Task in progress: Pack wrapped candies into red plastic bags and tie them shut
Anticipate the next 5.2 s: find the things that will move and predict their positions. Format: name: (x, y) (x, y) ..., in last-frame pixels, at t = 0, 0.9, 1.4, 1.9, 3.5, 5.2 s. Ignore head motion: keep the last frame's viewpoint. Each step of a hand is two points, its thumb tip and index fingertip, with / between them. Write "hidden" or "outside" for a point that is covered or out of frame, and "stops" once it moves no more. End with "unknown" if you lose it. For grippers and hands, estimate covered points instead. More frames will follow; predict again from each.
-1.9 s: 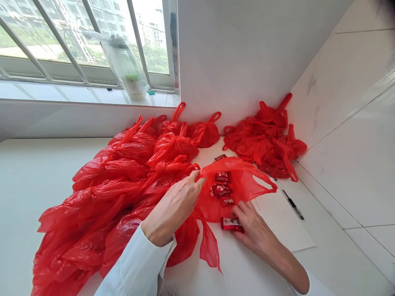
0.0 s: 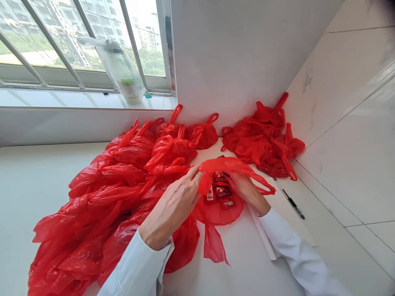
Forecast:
red plastic bag: (223, 192) (224, 189) (225, 191) hidden (219, 200) (221, 197)
dark red wrapped candy: hidden (229, 188) (240, 148) (232, 166) hidden hidden
left hand: (195, 191)/(204, 179) (184, 192)/(200, 195) (196, 201)/(207, 188) unknown
right hand: (229, 176)/(219, 172) (237, 183)/(234, 187) (246, 147)/(244, 146) (232, 161)/(234, 164) (252, 192)/(247, 177) (327, 169)/(315, 159)

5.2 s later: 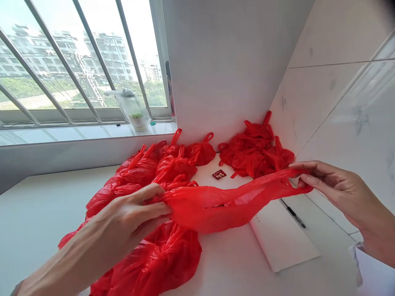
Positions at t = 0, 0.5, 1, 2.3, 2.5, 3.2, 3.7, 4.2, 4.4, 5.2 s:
red plastic bag: (219, 208) (219, 214) (218, 221) (223, 244) (222, 239) (213, 213) (215, 209) (218, 213) (217, 217) (221, 213)

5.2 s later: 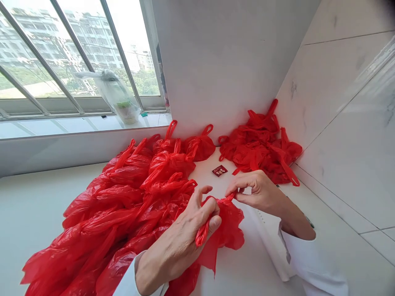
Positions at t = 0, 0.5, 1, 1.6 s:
red plastic bag: (225, 224) (222, 222) (224, 232) (221, 226)
left hand: (214, 221)/(222, 227) (183, 245)/(206, 231) (208, 232)/(217, 225) (203, 238)/(209, 215)
right hand: (236, 195)/(226, 201) (239, 190)/(231, 195) (234, 197)/(231, 205) (228, 213)/(225, 222)

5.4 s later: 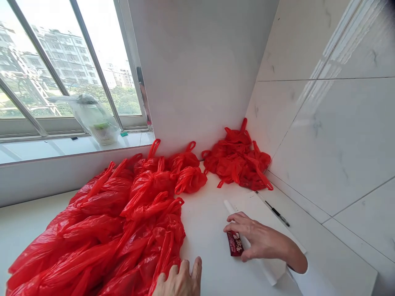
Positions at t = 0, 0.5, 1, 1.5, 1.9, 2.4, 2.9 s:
red plastic bag: (258, 163) (258, 162) (266, 166) outside outside outside (212, 290)
flat dark red candy packet: (235, 243) (239, 266) stops
right hand: (243, 253)/(226, 233) (243, 161)/(245, 156) (268, 162)/(269, 159) (244, 238)/(226, 243) (233, 266)/(216, 263) (236, 262)/(237, 271) (236, 252)/(241, 246)

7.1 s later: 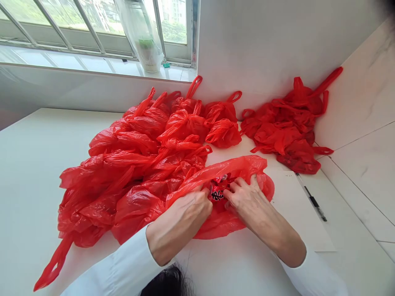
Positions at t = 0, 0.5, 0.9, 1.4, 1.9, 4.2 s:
red plastic bag: (221, 199) (229, 201) (232, 201) (226, 200) stops
left hand: (201, 202)/(205, 218) (208, 197)/(220, 188) unknown
right hand: (234, 199)/(228, 201) (258, 211)/(255, 221) (269, 206)/(271, 212) (264, 197)/(263, 204) (265, 202)/(261, 210) (240, 179)/(243, 183)

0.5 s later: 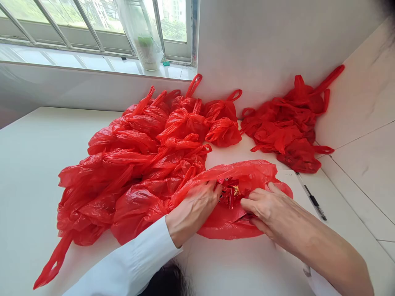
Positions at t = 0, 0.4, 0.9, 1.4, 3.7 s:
right hand: (257, 210)/(255, 220) (269, 205)/(270, 211) (264, 196)/(263, 203) (265, 201)/(261, 209) (239, 179)/(243, 182)

